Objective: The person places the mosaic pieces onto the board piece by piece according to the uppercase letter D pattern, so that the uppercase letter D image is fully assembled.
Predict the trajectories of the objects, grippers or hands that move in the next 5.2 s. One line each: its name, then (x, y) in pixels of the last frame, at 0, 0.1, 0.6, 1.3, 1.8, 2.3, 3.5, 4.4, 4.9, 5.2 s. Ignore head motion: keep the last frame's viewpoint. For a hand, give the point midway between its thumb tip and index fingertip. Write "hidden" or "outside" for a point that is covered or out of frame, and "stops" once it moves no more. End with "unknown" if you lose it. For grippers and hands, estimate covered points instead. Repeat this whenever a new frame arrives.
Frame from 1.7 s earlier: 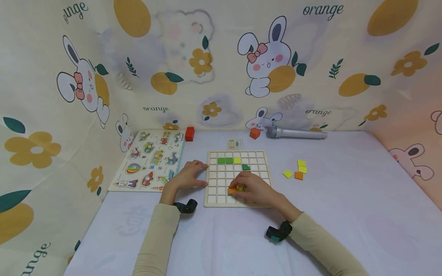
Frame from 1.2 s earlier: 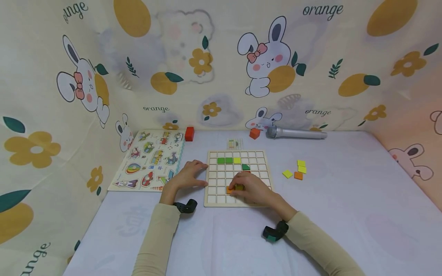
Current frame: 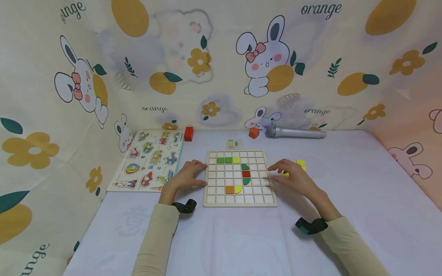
orange square mosaic tile: hidden hidden hidden (297, 175) (299, 176) (298, 176) (225, 190) (220, 190) stops
right hand: (274, 175) (279, 173) (295, 171) (300, 176) (302, 177) (301, 177) (229, 191) (224, 191) (242, 180) (262, 174)

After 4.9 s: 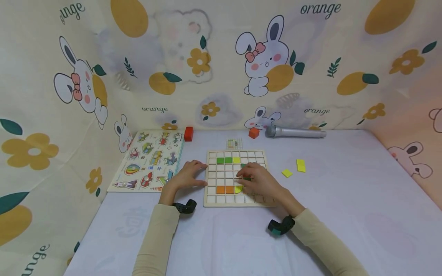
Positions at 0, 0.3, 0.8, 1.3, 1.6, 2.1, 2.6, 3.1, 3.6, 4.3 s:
yellow square mosaic tile: (287, 173) (286, 173) (286, 173) (286, 173) (287, 172) (269, 171) (232, 178) (220, 182) stops
right hand: (242, 180) (262, 173) (283, 167) (288, 171) (290, 172) (272, 171) (236, 179) (224, 183) (225, 182) (258, 170)

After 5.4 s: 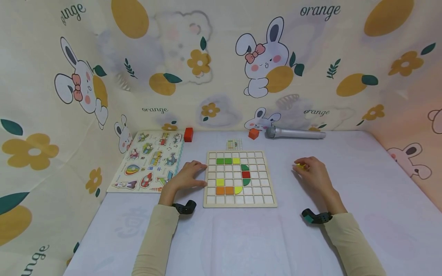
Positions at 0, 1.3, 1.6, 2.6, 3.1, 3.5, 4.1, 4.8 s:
yellow square mosaic tile: (302, 168) (298, 167) (266, 172) (221, 175) stops
right hand: (299, 165) (300, 167) (269, 172) (224, 175) (224, 175) (229, 172) (265, 159) (299, 159)

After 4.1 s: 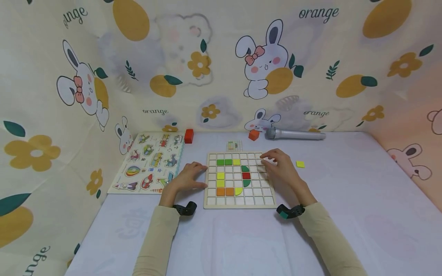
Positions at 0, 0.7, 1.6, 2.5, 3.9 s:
yellow square mosaic tile: (300, 164) (300, 164) (299, 164) (257, 163) (220, 168)
right hand: (265, 160) (299, 160) (302, 162) (260, 162) (225, 170)

